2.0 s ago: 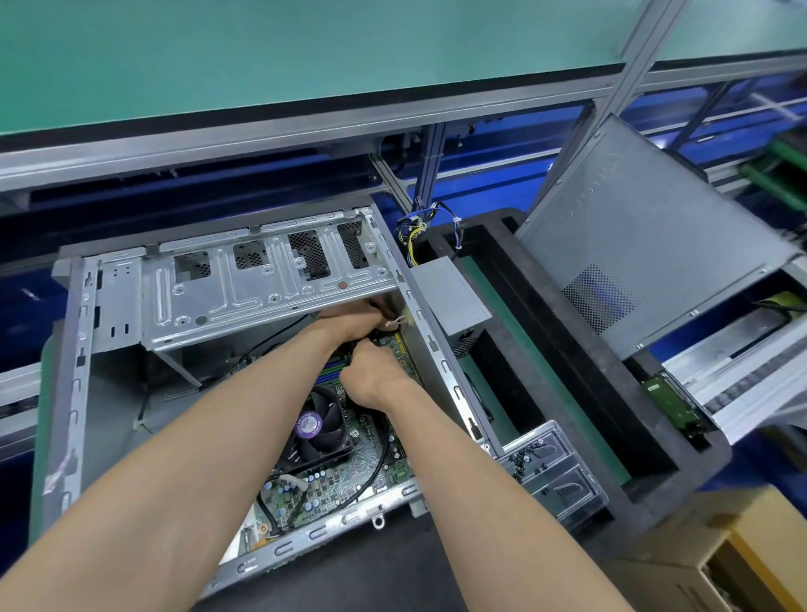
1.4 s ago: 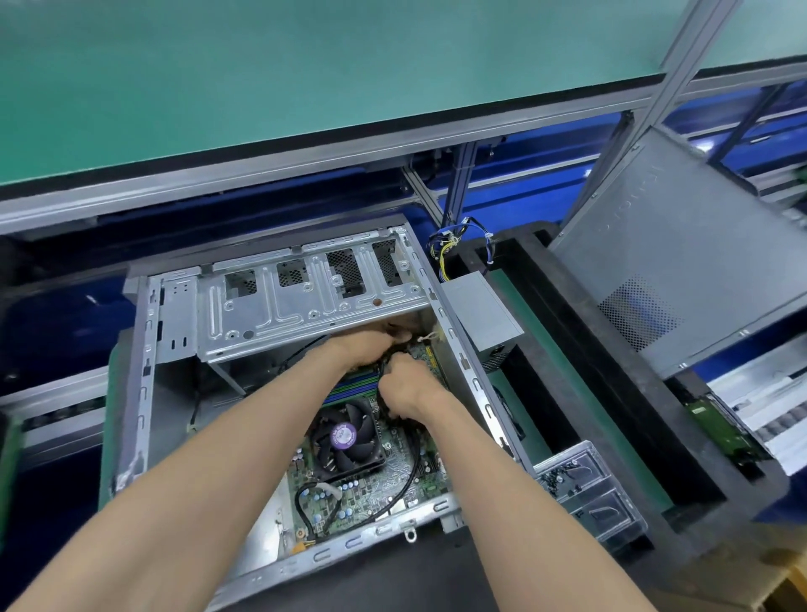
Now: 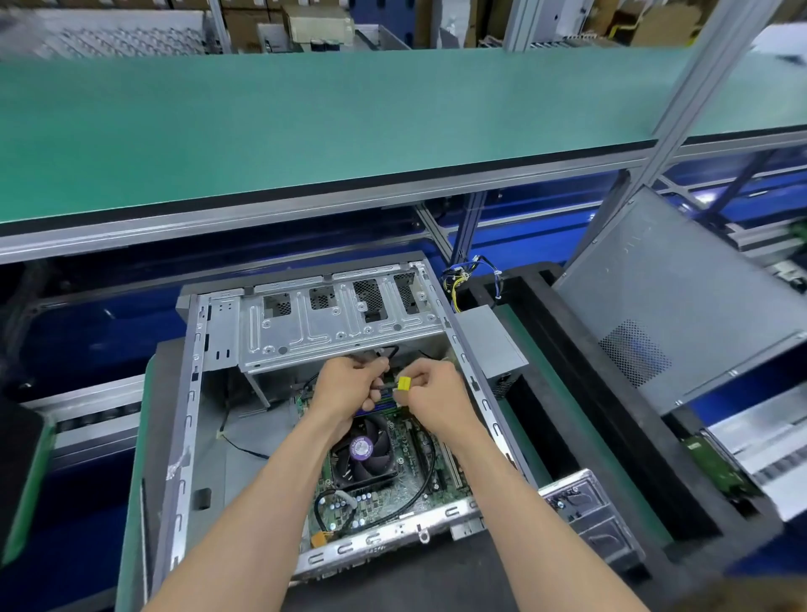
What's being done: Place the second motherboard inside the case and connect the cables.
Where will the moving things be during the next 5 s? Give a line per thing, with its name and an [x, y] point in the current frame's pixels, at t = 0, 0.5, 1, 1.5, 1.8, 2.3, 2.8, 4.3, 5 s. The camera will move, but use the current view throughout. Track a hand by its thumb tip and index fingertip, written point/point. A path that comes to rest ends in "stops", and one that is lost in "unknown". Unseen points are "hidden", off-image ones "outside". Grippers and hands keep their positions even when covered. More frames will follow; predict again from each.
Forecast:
black cable with yellow connector: [392, 384] [371, 373] [384, 367] [404, 375] [416, 372] [417, 377] [423, 379] [426, 380] [426, 385]
left hand: [383, 360]/[384, 374] [366, 383]/[375, 389] [371, 364]/[369, 387] [406, 384]/[412, 374] [424, 377]/[429, 368] [435, 364]/[418, 363] [435, 372]/[423, 368] [440, 366]/[432, 368] [439, 373]/[429, 375]
right hand: [397, 394]/[395, 384] [373, 386]/[375, 371] [390, 374]/[383, 371] [415, 382]/[403, 381] [433, 388]/[410, 383] [407, 409]/[406, 413] stops

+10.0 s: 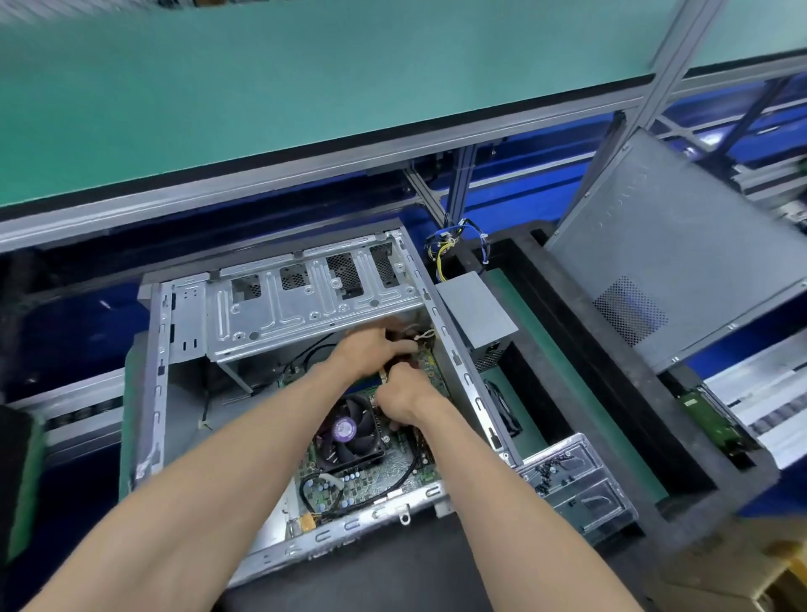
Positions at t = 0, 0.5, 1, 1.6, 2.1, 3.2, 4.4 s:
black cable with yellow connector: [400, 358] [389, 333] stops
black cable with orange connector: [414, 464] [412, 457] [408, 435] [392, 424] [385, 345] [347, 350] [308, 359]
left hand: [421, 343]/[402, 342] [351, 349]/[366, 335] [371, 336]/[369, 337] [370, 343]/[373, 348] [333, 356]/[330, 367] [295, 364]/[310, 357] [326, 357]/[341, 332]
right hand: [388, 392]/[392, 384] [395, 397]/[409, 370] [409, 369]/[415, 365] [362, 360]/[365, 362] [400, 351]/[397, 365] [378, 348]/[388, 377] [351, 348]/[338, 341]

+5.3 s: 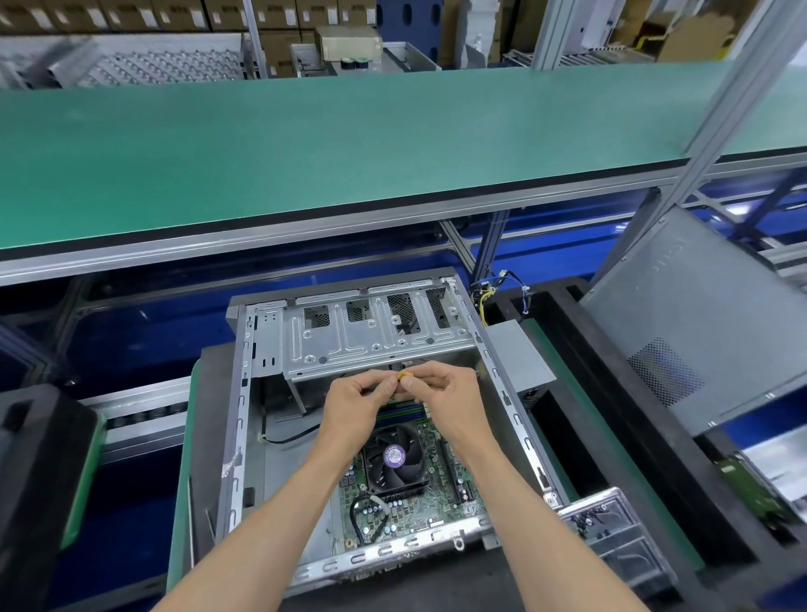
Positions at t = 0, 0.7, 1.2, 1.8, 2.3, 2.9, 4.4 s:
black cable with orange connector: [386, 382] [390, 384] [393, 386] [392, 387] [396, 403] [392, 427] [439, 426]
left hand: [399, 376]/[407, 373] [392, 376]/[399, 398] [390, 380]/[399, 394] [404, 389]/[402, 375] [407, 407]/[407, 392] [404, 428]/[405, 413] [469, 434]/[472, 424]
right hand: [403, 378]/[399, 375] [394, 391]/[396, 381] [396, 388]/[401, 379] [414, 385]/[396, 382] [419, 420]/[401, 410] [423, 449]/[410, 455] [373, 492]/[374, 459]

